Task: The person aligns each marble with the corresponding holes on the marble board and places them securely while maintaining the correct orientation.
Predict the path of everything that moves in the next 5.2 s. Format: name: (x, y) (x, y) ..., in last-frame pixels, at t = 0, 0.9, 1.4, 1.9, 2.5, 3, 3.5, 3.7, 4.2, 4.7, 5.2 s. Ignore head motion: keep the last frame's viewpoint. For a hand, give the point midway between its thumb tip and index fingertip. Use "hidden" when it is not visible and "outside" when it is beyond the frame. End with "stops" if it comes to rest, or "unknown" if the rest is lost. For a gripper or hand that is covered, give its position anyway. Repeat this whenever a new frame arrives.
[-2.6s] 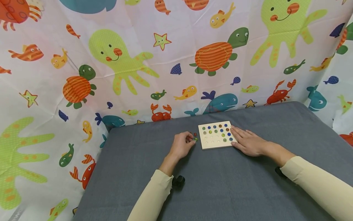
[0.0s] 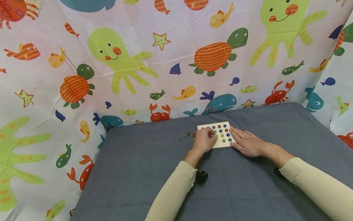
left hand: (217, 135) (218, 135) (214, 136) (202, 137) (196, 139) (197, 140) (198, 140) (198, 140) (197, 140) (197, 141) (200, 141)

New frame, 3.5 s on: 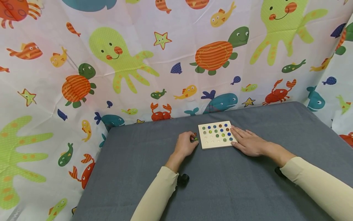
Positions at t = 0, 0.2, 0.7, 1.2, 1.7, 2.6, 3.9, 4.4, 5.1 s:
yellow-green glass marble: (196, 139) (196, 139) (196, 139) (196, 139) (198, 139) (209, 139) (217, 140) stops
left hand: (199, 139) (199, 139) (198, 139) (198, 139) (201, 139) (211, 139) (219, 139) stops

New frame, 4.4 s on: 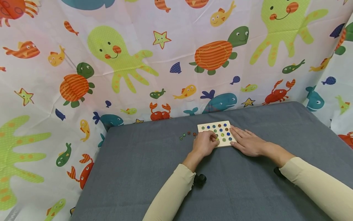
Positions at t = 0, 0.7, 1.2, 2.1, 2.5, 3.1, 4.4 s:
left hand: (220, 139) (220, 140) (209, 137) (186, 137) stops

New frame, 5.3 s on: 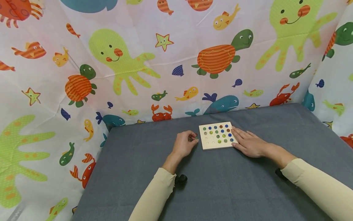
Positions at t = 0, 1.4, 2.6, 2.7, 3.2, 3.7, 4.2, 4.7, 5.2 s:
green glass marble: (196, 139) (211, 138) stops
left hand: (199, 138) (213, 138) (214, 138) (212, 137) (198, 137) (190, 136) stops

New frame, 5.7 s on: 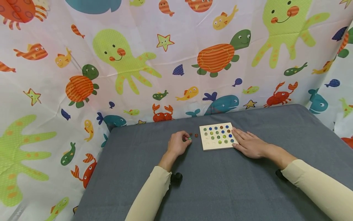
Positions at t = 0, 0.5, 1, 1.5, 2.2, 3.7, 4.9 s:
bright green glass marble: (190, 139) (195, 139) (199, 139) (203, 139) (209, 140) (213, 142) (213, 142)
left hand: (193, 138) (198, 138) (202, 139) (206, 139) (212, 139) (216, 141) (204, 140)

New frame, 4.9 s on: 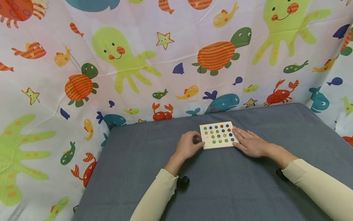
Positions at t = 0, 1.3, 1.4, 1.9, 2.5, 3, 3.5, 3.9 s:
left hand: (204, 140) (193, 133) (193, 133) (193, 133) (193, 134) (192, 136) (192, 136) (195, 137)

